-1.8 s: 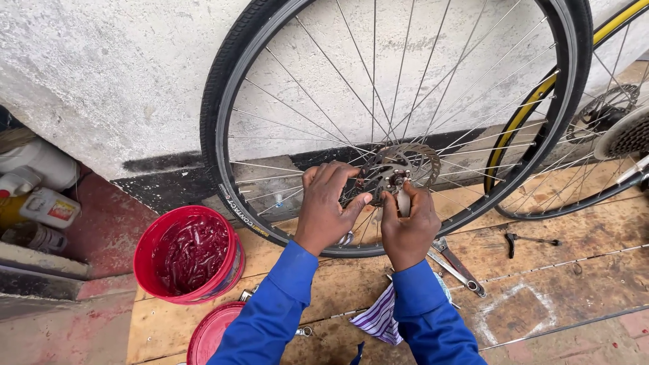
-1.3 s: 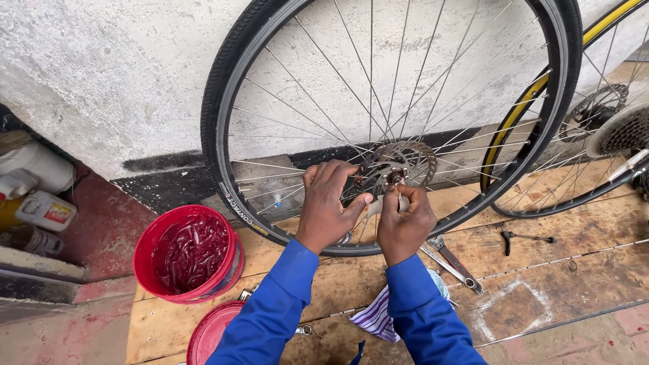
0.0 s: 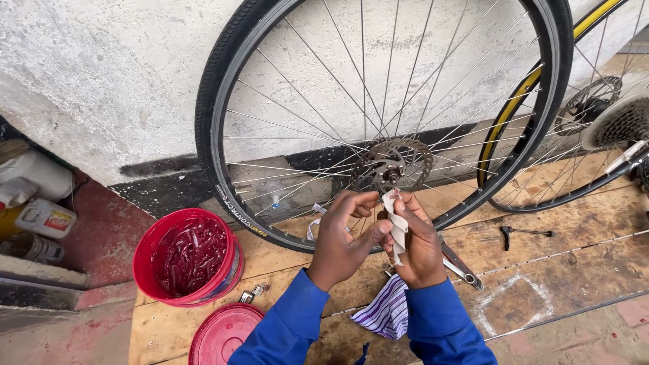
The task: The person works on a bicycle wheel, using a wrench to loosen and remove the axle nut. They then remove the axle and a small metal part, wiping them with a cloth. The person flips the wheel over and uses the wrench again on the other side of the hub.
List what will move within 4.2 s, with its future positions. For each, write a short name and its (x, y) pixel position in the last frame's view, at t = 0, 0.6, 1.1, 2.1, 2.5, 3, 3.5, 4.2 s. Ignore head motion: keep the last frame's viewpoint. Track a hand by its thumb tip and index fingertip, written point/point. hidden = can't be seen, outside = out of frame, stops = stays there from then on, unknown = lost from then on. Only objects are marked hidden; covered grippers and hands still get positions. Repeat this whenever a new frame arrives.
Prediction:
small beige rag: (396, 223) (386, 212) (384, 205) (397, 193) (386, 180) (398, 179) (414, 172) (397, 200)
left hand: (384, 220)/(375, 195) (384, 208)/(379, 198) (387, 197)/(384, 188) (360, 189)/(368, 172) (362, 184)/(375, 173) (342, 192)/(356, 186) (359, 194)/(366, 180) (394, 198)/(394, 189)
right hand: (400, 201)/(397, 201) (387, 215)/(386, 217) (408, 214)/(394, 199) (393, 187)/(395, 186) (385, 172)/(387, 177) (396, 170)/(399, 176) (413, 173)/(414, 177) (395, 202)/(397, 198)

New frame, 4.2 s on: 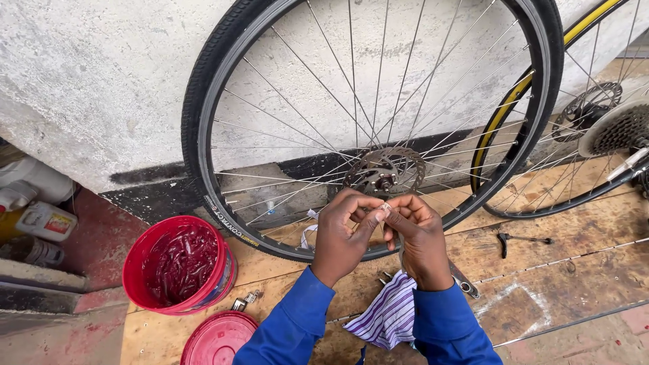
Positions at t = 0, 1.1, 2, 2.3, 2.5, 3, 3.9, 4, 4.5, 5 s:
small beige rag: (385, 210) (376, 245) (381, 187) (382, 180) (382, 179) (393, 180) (407, 230) (405, 233) (392, 255) (386, 275)
left hand: (381, 209)/(381, 199) (363, 236)/(368, 236) (359, 204)/(360, 179) (362, 204)/(361, 180) (364, 205)/(360, 183) (368, 206)/(361, 185) (384, 244)/(378, 216) (396, 253)/(386, 220) (386, 255)/(378, 256) (388, 276)/(393, 279)
right hand: (384, 212)/(386, 207) (378, 235)/(374, 226) (398, 178)/(396, 176) (394, 179)/(394, 177) (396, 179)/(395, 178) (400, 179)/(398, 180) (409, 229)/(406, 223) (406, 232)/(403, 226) (405, 261)/(391, 253) (399, 284)/(390, 267)

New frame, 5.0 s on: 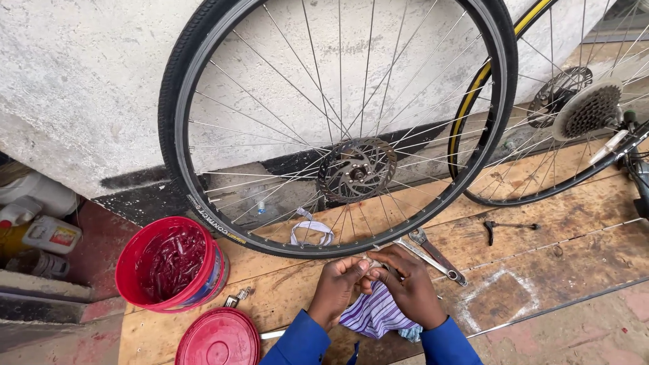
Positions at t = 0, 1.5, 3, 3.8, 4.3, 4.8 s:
bicycle wheel with black tire and disc rotor: (357, 167) (357, 167) (362, 204) outside outside (410, 339)
small beige rag: (371, 265) (347, 290) stops
left hand: (367, 263)/(373, 266) (328, 244)/(312, 250) (284, 148)/(243, 126) outside/(280, 245) outside unknown
right hand: (375, 268)/(368, 253) (374, 248)/(385, 225) (609, 127)/(581, 132) outside outside (439, 362)/outside

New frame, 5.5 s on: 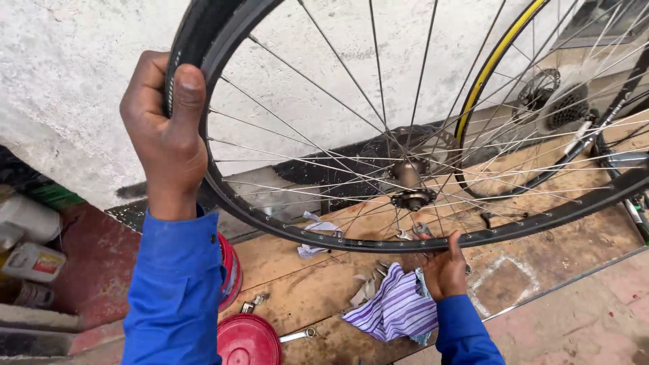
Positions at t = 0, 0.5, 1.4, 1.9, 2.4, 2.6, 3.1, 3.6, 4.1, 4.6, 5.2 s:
bicycle wheel with black tire and disc rotor: (410, 172) (367, 145) (350, 134) (350, 137) (360, 143) stops
purple striped cloth bunched with a light blue cloth: (396, 307) (396, 307) (396, 307) (396, 307) (404, 297) (408, 263) (345, 258) (303, 276) stops
silver combination wrench: (430, 243) (430, 243) (430, 243) (430, 243) (430, 243) (430, 243) (430, 243) (430, 243) (439, 239) (434, 240) (403, 199)
flat cone wrench with red handle: (443, 247) (443, 247) (443, 247) (443, 247) (443, 247) (443, 247) (443, 247) (443, 247) (441, 242) (436, 247) (404, 207)
left hand: (190, 70)/(197, 84) (217, 78)/(217, 88) (207, 75)/(207, 78) (208, 98)/(181, 91) (400, 290)/(384, 261) (422, 265)/(402, 245) (335, 242)/(339, 239) (360, 255)/(352, 240) (449, 256)/(451, 246) (439, 259)/(433, 253) (411, 207)/(419, 212)
right hand: (458, 232)/(429, 236) (408, 216)/(407, 225) (363, 154)/(360, 179) (377, 190)/(365, 206) (421, 280)/(421, 270) (412, 248)/(410, 245) (375, 253)/(370, 250) (427, 255)/(427, 251) (457, 260)/(462, 249) (447, 267)/(456, 264) (412, 227)/(414, 236)

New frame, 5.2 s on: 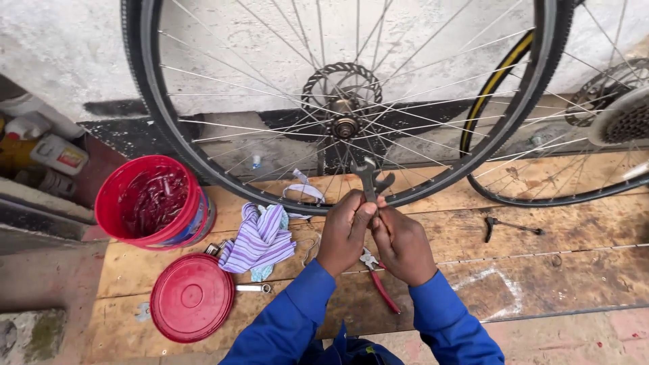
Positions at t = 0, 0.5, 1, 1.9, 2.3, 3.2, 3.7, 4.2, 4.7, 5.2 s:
silver combination wrench: (369, 187) (405, 127) (396, 137) (372, 136) (402, 137) (362, 134) (374, 146) (370, 160) (374, 124) (369, 118)
flat cone wrench with red handle: (373, 195) (286, 132) (303, 118) (330, 52) (375, 48) (297, 134) (306, 142) (314, 136) (302, 122) (302, 124)
left hand: (371, 199)/(382, 207) (284, 138)/(296, 133) (300, 133)/(296, 120) (357, 81)/(355, 87) (394, 76)/(384, 88) (309, 140)/(299, 137) (316, 146)/(311, 147) (320, 142)/(313, 143) (322, 127)/(290, 122) (323, 131)/(286, 128)
right hand: (375, 220)/(376, 230) (406, 160)/(395, 154) (410, 163)/(398, 156) (390, 166)/(374, 162) (412, 162)/(394, 162) (377, 160)/(364, 161) (385, 172)/(372, 174) (387, 187)/(373, 184) (405, 134)/(404, 126) (399, 121)/(397, 112)

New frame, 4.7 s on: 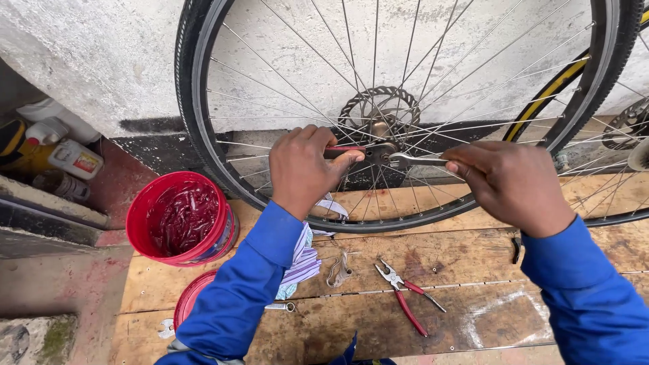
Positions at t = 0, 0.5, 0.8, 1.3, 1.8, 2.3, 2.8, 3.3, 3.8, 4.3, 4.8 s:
silver combination wrench: (431, 161) (424, 152) (425, 151) (420, 158) (417, 161) (416, 165) (416, 164) (412, 168) (411, 174) (413, 172) (450, 191)
left hand: (364, 155)/(330, 149) (363, 158)/(323, 153) (362, 159)/(328, 149) (358, 160)/(331, 151) (352, 164)/(329, 148) (340, 161)/(328, 149) (348, 167)/(326, 152) (328, 160)/(327, 150) (329, 153)/(329, 148) (328, 156)/(328, 150) (327, 171)/(316, 156)
right hand: (450, 164)/(447, 155) (443, 151)/(439, 141) (442, 152)/(436, 142) (434, 161)/(434, 160) (433, 165)/(427, 163) (430, 174)/(411, 160) (431, 183)/(405, 167) (419, 175)/(402, 169) (410, 176)/(405, 178) (411, 178)/(411, 181) (443, 201)/(445, 204)

